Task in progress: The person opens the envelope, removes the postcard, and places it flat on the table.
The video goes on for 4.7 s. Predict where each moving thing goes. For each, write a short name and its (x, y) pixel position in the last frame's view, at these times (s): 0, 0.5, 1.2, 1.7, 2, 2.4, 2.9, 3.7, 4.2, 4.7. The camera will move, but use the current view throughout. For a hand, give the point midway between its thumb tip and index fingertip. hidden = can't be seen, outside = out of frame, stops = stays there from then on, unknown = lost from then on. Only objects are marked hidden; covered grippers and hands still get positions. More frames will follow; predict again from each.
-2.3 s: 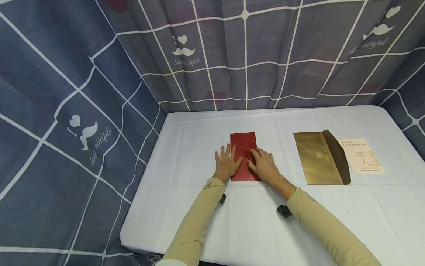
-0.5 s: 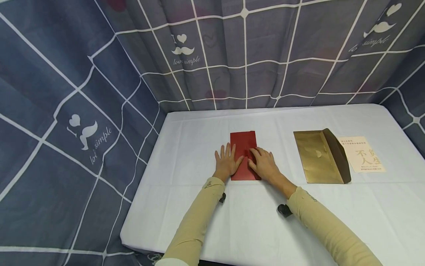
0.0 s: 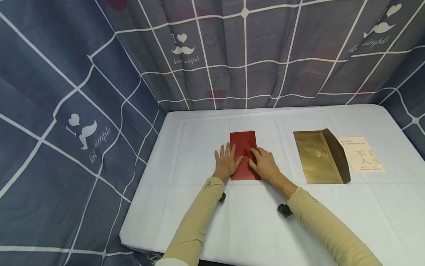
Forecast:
right hand: (250, 155) (250, 155) (259, 153) (261, 153) (262, 153) (265, 153) (266, 153) (268, 154) (266, 156) (262, 158)

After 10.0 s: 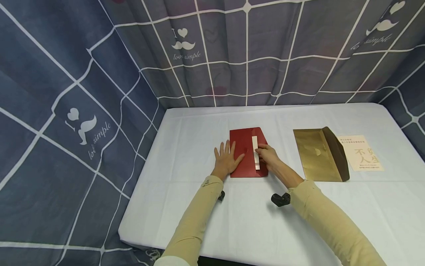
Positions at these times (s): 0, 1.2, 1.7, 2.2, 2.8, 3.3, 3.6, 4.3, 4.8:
right hand: (256, 148) (259, 148) (261, 147) (262, 147) (266, 147) (268, 146) stops

